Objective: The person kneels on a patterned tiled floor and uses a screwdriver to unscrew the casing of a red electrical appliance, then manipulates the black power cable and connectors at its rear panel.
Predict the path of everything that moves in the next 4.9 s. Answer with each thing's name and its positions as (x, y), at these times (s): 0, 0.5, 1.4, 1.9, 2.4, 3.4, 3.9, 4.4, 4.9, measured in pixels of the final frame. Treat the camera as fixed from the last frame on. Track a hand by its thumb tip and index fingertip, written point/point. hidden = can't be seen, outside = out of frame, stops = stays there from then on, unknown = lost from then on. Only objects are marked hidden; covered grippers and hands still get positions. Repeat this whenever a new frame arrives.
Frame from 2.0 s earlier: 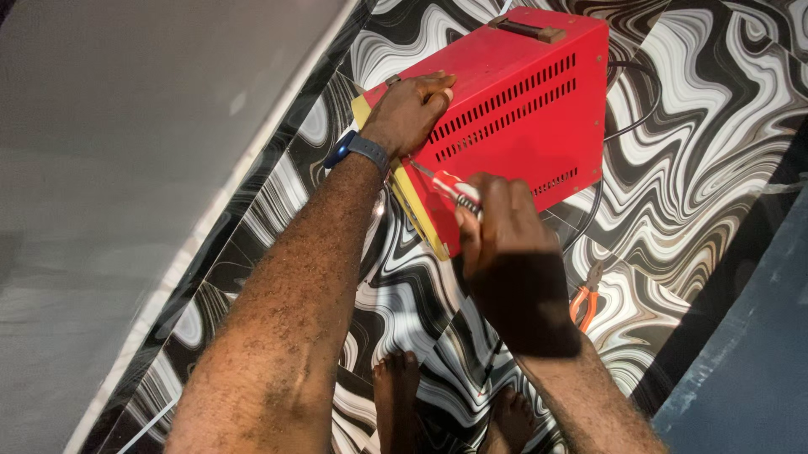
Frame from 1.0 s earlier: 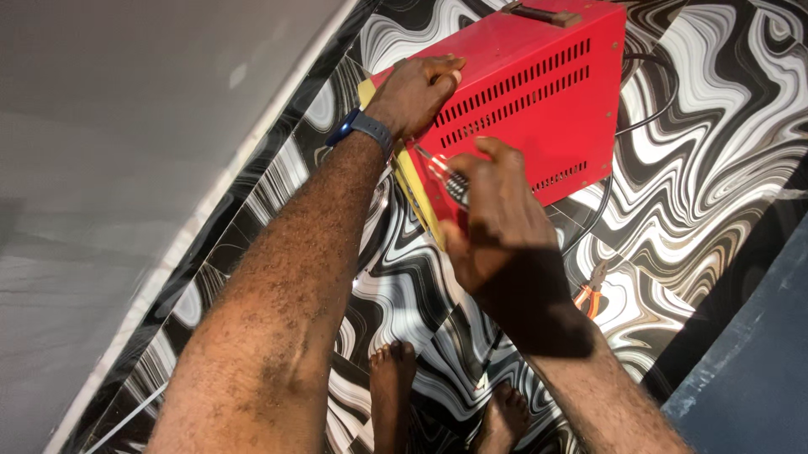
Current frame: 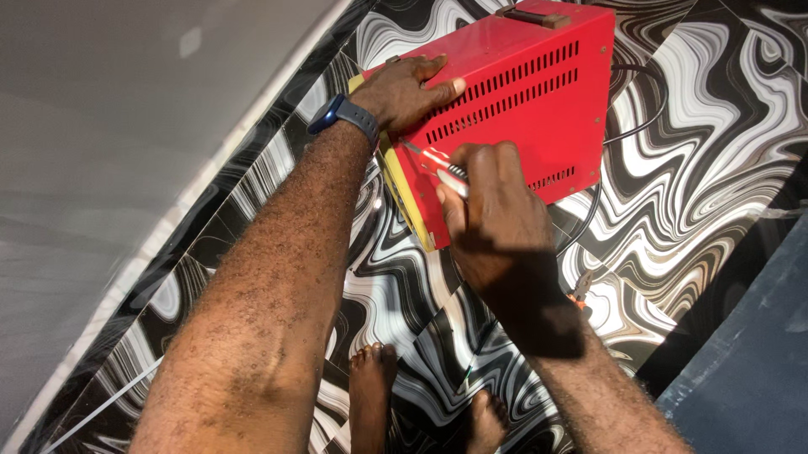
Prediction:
red vented electrical appliance: (499, 116) (496, 108) (473, 131) (455, 136) (452, 143) stops
red, white and black screwdriver: (443, 168) (440, 163) (436, 205) (397, 224) (387, 231) (373, 234) stops
left hand: (464, 87)/(439, 58) (459, 75)/(435, 55) (376, 167)/(372, 148) (366, 204)/(368, 171) (365, 206)/(362, 172) (295, 186)/(355, 167) (290, 192)/(353, 168) stops
right hand: (444, 191)/(462, 161) (419, 183)/(460, 142) (449, 229)/(464, 205) (402, 237)/(415, 215) (390, 242)/(407, 221) (385, 262)/(375, 238) (383, 274)/(372, 238) (378, 247)/(382, 227) (378, 252)/(381, 227)

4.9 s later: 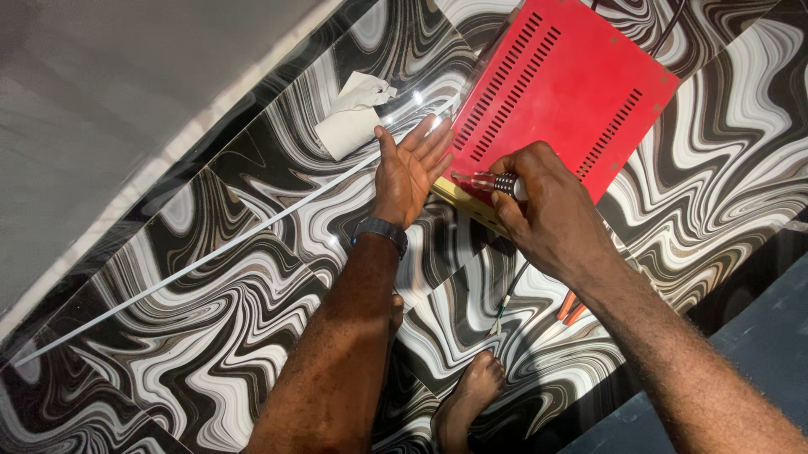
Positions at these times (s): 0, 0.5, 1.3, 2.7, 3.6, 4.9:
red, white and black screwdriver: (492, 182) (490, 179) (473, 175) (480, 174) (490, 182) (476, 181)
right hand: (493, 197)/(497, 173) (492, 194)/(500, 177) (480, 180)/(512, 163) (482, 177)/(514, 174) (495, 194)/(495, 173) (463, 213)/(465, 186)

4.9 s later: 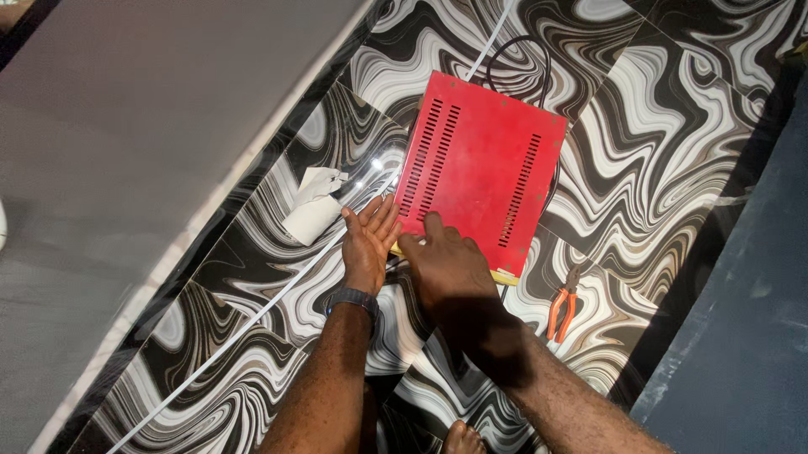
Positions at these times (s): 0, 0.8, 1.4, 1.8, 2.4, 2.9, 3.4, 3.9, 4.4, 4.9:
red, white and black screwdriver: (420, 241) (433, 238) (500, 257) (509, 271) (506, 269) (479, 275) (487, 280) (496, 285) (496, 273) (497, 265)
left hand: (342, 209)/(380, 199) (368, 209)/(381, 199) (417, 246)/(418, 233) (410, 240)/(410, 239) (412, 236)/(404, 235) (424, 246)/(426, 243) (442, 248)/(439, 246) (451, 258)/(436, 247) (437, 248)/(432, 240) (440, 254)/(434, 239)
right hand: (417, 269)/(413, 247) (430, 248)/(452, 224) (512, 268)/(516, 248) (518, 281)/(524, 259) (513, 278)/(520, 257) (481, 278)/(495, 269) (472, 316)/(465, 272) (488, 311)/(492, 268) (499, 291)/(513, 250) (493, 275)/(526, 259)

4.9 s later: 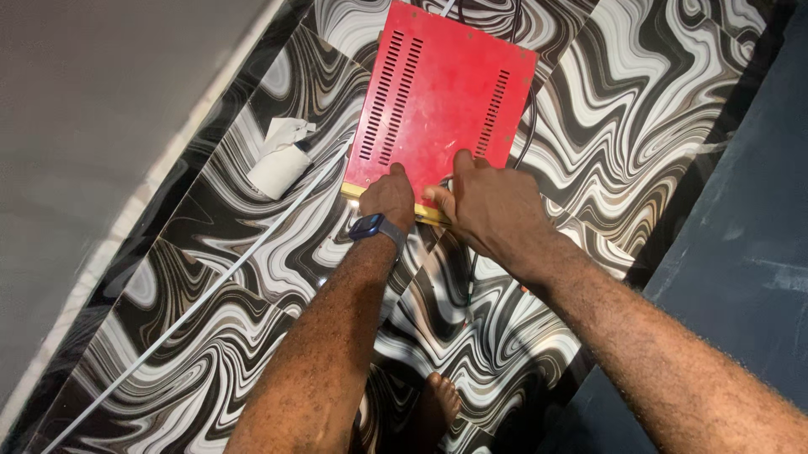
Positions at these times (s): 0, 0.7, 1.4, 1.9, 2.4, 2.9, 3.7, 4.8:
red, white and black screwdriver: (442, 188) (427, 195) (441, 194) (448, 194) (452, 195) (431, 191) (439, 187) (438, 192)
left hand: (400, 195)/(394, 180) (395, 188)/(392, 180) (403, 197)/(391, 180) (404, 182)/(403, 192) (405, 197)/(412, 197) (408, 189)/(413, 195) (409, 189)/(412, 198) (416, 189)/(405, 197)
right hand: (437, 197)/(472, 182) (434, 219)/(434, 193) (431, 201)/(456, 175) (450, 210)/(469, 173) (447, 205)/(468, 170) (420, 222)/(433, 162) (438, 215)/(425, 196) (433, 204)/(459, 192)

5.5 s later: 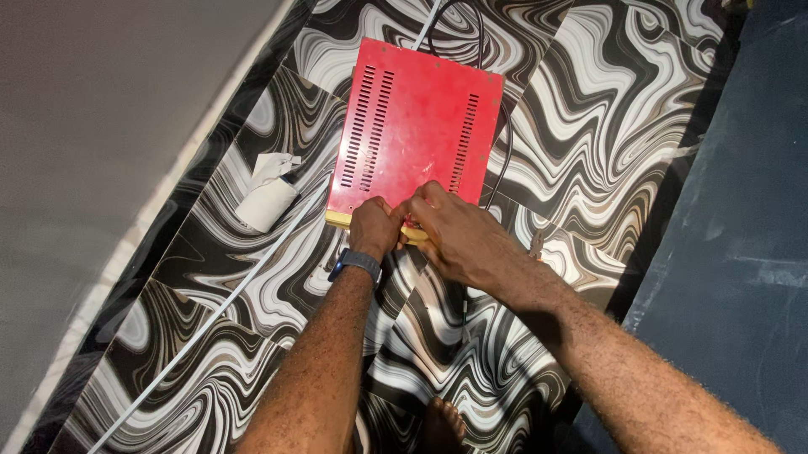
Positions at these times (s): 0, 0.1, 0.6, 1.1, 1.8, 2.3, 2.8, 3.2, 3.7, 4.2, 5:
red, white and black screwdriver: (412, 221) (423, 213) (432, 215) (444, 225) (489, 232) (489, 231) (491, 230) (475, 233) stops
left hand: (400, 207)/(393, 219) (402, 208)/(391, 216) (404, 210)/(396, 220) (405, 210)/(396, 219) (406, 217)/(393, 213) (389, 205)/(406, 211) (411, 213)/(423, 215) (414, 215)/(426, 216) stops
right hand: (415, 245)/(408, 211) (414, 223)/(438, 194) (429, 218)/(452, 212) (459, 256)/(439, 236) (503, 247)/(494, 229) (505, 246)/(498, 223) (505, 243)/(497, 221) (475, 241)/(494, 238) (481, 228)/(497, 239) (483, 227)/(495, 241) (485, 225)/(499, 234)

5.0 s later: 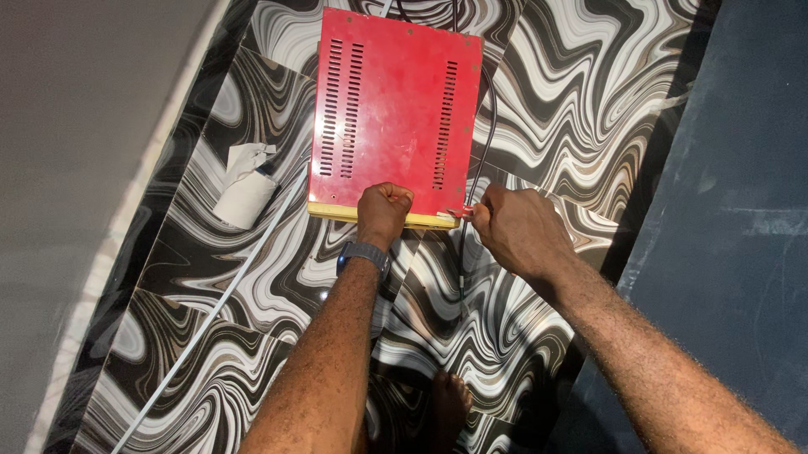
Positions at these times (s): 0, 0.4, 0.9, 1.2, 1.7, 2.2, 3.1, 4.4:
red, white and black screwdriver: (465, 213) (462, 213) (462, 213) (466, 208) (472, 198) (463, 202) (482, 201) (484, 198)
right hand: (476, 205)/(492, 212) (475, 205)/(490, 218) (463, 212)/(482, 209) (462, 225)/(470, 215) (460, 203)/(481, 182) (461, 201)/(482, 190) (477, 205)/(500, 176) (474, 234)/(483, 171)

